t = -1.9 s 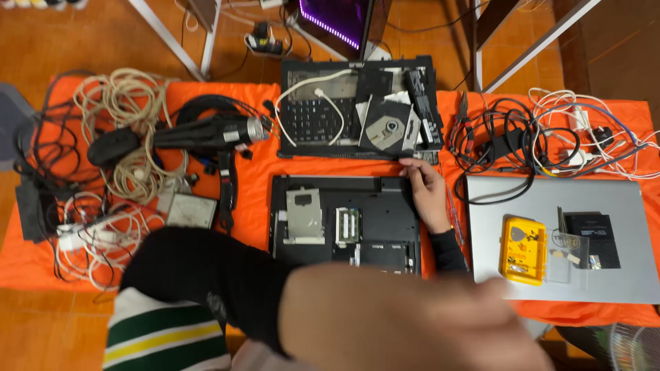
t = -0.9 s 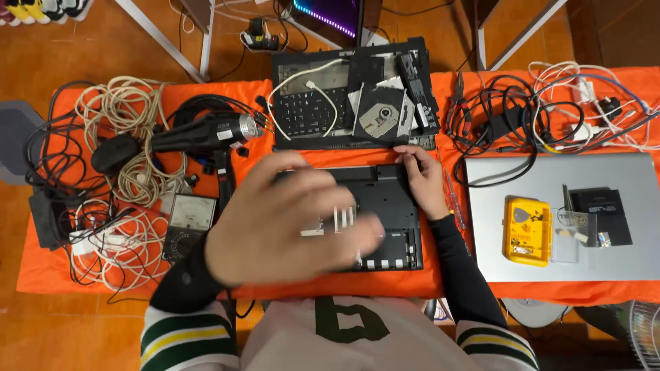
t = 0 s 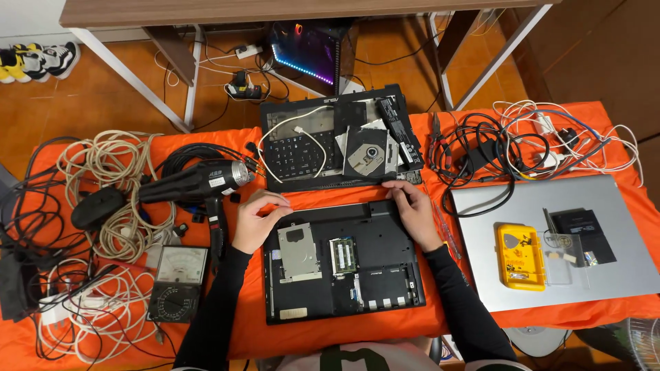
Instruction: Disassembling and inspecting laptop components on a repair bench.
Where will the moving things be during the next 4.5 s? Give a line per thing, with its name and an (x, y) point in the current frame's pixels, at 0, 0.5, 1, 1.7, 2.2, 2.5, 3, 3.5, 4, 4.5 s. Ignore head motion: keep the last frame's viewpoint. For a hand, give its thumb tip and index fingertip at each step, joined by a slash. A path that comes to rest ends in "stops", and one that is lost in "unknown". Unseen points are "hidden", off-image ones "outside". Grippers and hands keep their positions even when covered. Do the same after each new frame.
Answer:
silver SSD in metal caddy: (299, 253) (299, 253) (299, 253) (299, 253) (305, 248) (305, 249) (301, 228) (303, 214) (303, 210) (292, 215)
left hand: (289, 209)/(286, 205) (290, 213)/(284, 209) (294, 216)/(290, 209) (300, 250)/(297, 215) (302, 282)/(301, 216) (306, 278)/(304, 216) (314, 256)/(288, 191) (275, 211)/(311, 194) (273, 203)/(314, 195) (308, 245)/(268, 186)
right hand: (395, 189)/(384, 185) (396, 187)/(385, 184) (392, 190)/(382, 187) (393, 189)/(384, 184) (399, 184)/(389, 181) (397, 185)/(387, 183) (397, 191)/(388, 186) (360, 236)/(358, 219) (358, 228)/(359, 209) (415, 181)/(414, 174)

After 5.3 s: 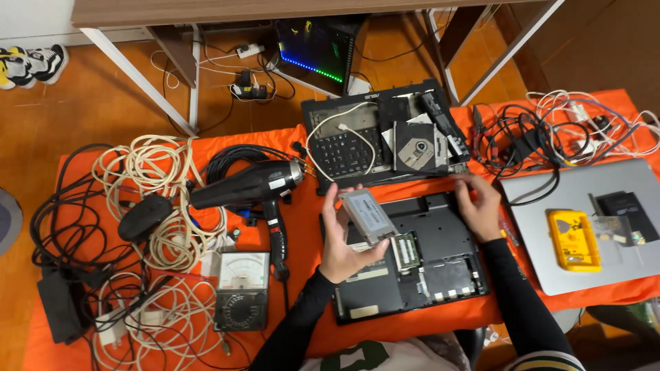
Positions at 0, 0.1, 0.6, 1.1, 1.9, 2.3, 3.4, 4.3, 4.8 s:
silver SSD in metal caddy: (368, 215) (370, 213) (388, 203) (424, 206) (419, 204) (423, 202) (422, 208) (413, 202) (419, 201)
left hand: (384, 243)/(337, 187) (385, 240)/(344, 185) (399, 231)/(365, 181) (432, 235)/(402, 177) (425, 228)/(406, 177) (427, 227)/(408, 177) (426, 230)/(413, 182) (414, 225)/(400, 174) (421, 228)/(404, 175)
right hand: (459, 180)/(455, 175) (458, 178)/(454, 173) (469, 175)/(461, 170) (437, 207)/(418, 212) (436, 212)/(439, 222) (439, 213)/(423, 200) (432, 225)/(421, 196) (422, 217)/(412, 189) (424, 217)/(413, 186)

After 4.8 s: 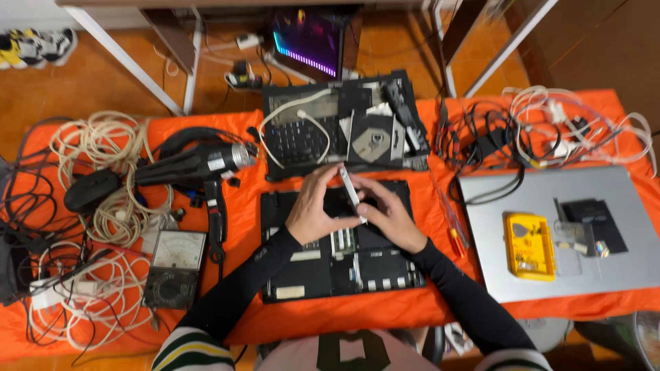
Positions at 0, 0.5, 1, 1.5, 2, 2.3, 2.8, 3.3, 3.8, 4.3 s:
left hand: (357, 221)/(338, 165) (356, 221)/(338, 165) (358, 223)/(340, 168) (359, 226)/(342, 168) (358, 225)/(342, 167) (357, 223)/(338, 167) (354, 223)/(336, 173) (356, 223)/(336, 171) (356, 221)/(329, 169) (354, 224)/(329, 182)
right hand: (358, 209)/(352, 178) (357, 207)/(349, 177) (359, 207)/(349, 181) (358, 207)/(350, 181) (358, 207)/(349, 181) (357, 208)/(348, 178) (355, 213)/(348, 180) (357, 210)/(348, 180) (366, 198)/(349, 181) (351, 224)/(346, 183)

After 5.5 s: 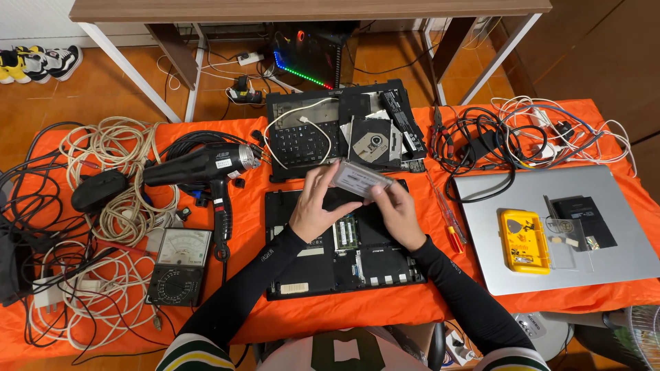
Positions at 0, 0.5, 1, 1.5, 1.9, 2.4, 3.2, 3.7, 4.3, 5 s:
silver SSD in metal caddy: (361, 181) (362, 190) (358, 190) (364, 197) (348, 187) (304, 161) (305, 168) (306, 168) (340, 190) (337, 186)
left hand: (357, 209)/(336, 161) (352, 204)/(345, 164) (358, 214)/(342, 171) (363, 228)/(354, 174) (355, 212)/(333, 156) (324, 183)/(300, 153) (323, 189)/(300, 158) (325, 189)/(301, 157) (350, 211)/(327, 171) (347, 206)/(324, 169)
right hand: (376, 190)/(367, 181) (375, 190)/(367, 188) (363, 210)/(360, 183) (361, 221)/(364, 180) (361, 223)/(359, 171) (399, 159)/(409, 158) (405, 137)/(415, 123) (411, 149)/(426, 128) (413, 150)/(421, 129) (415, 143)/(429, 120)

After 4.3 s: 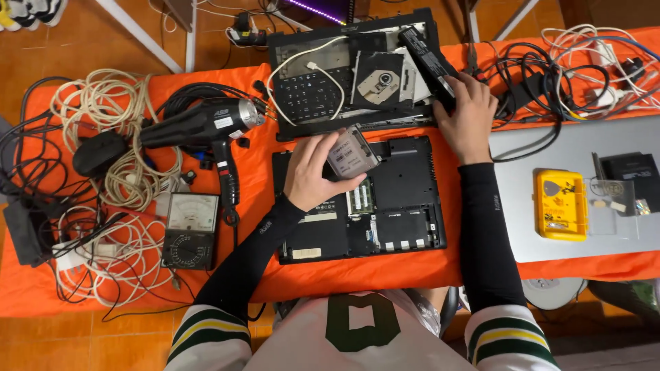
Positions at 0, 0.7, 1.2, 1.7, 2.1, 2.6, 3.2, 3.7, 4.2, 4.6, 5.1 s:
silver SSD in metal caddy: (351, 154) (347, 148) (343, 149) (306, 127) (229, 115) (280, 117) (282, 114) (271, 116) (281, 126) (276, 126) (277, 133)
long black laptop battery: (429, 68) (430, 60) (437, 59) (437, 54) (435, 64) (419, 59) (419, 62) (420, 59) (421, 52) (423, 65) (414, 70)
left hand: (361, 177)/(336, 132) (358, 170)/(333, 129) (358, 170)/(330, 127) (332, 151)/(303, 117) (262, 126)/(228, 102) (300, 135)/(265, 102) (303, 136)/(258, 103) (305, 129)/(257, 98) (312, 139)/(272, 105) (308, 140)/(266, 106) (307, 149)/(266, 115)
right hand: (436, 104)/(448, 77) (439, 95)/(459, 66) (455, 77)/(466, 66) (466, 73)/(469, 67) (445, 88)/(453, 76) (433, 105)/(442, 81) (430, 104)/(441, 80) (425, 94)/(434, 77) (427, 89)/(431, 82) (424, 91)/(439, 68) (422, 102)/(432, 82)

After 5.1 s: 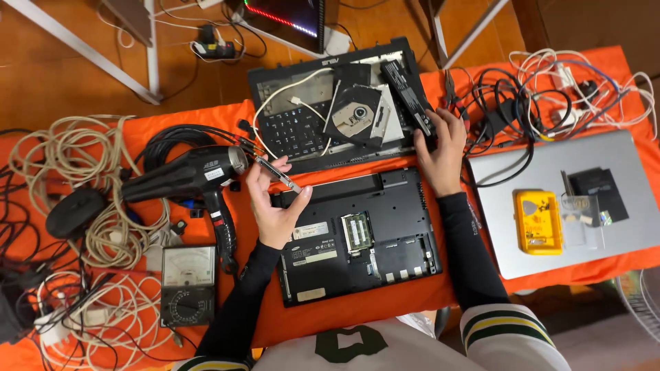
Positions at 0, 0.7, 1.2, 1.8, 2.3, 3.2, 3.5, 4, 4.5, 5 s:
silver SSD in metal caddy: (277, 174) (283, 181) (281, 184) (286, 179) (288, 182) (294, 183) (302, 187) (332, 186) (335, 196) (336, 202)
laptop optical DVD drive: (357, 114) (357, 114) (370, 129) (445, 104) (348, 118) (337, 140) stops
small black drive connector cable: hidden hidden hidden hidden hidden hidden (408, 154) (429, 142) (400, 156) (375, 182)
left hand: (309, 189)/(265, 157) (311, 196)/(271, 166) (309, 200)/(264, 169) (314, 196)/(273, 166) (315, 198)/(275, 167) (320, 202)/(279, 169) (323, 205)/(283, 170) (349, 205)/(313, 170) (350, 214)/(315, 178) (348, 215)/(315, 183)
right hand: (418, 131)/(429, 112) (385, 130)/(409, 106) (372, 140)/(388, 123) (467, 102)/(460, 92) (357, 119)/(357, 106) (388, 169)/(393, 154) (407, 161)/(412, 153) (434, 146)/(432, 118) (404, 168)/(395, 132) (382, 191)/(367, 158)

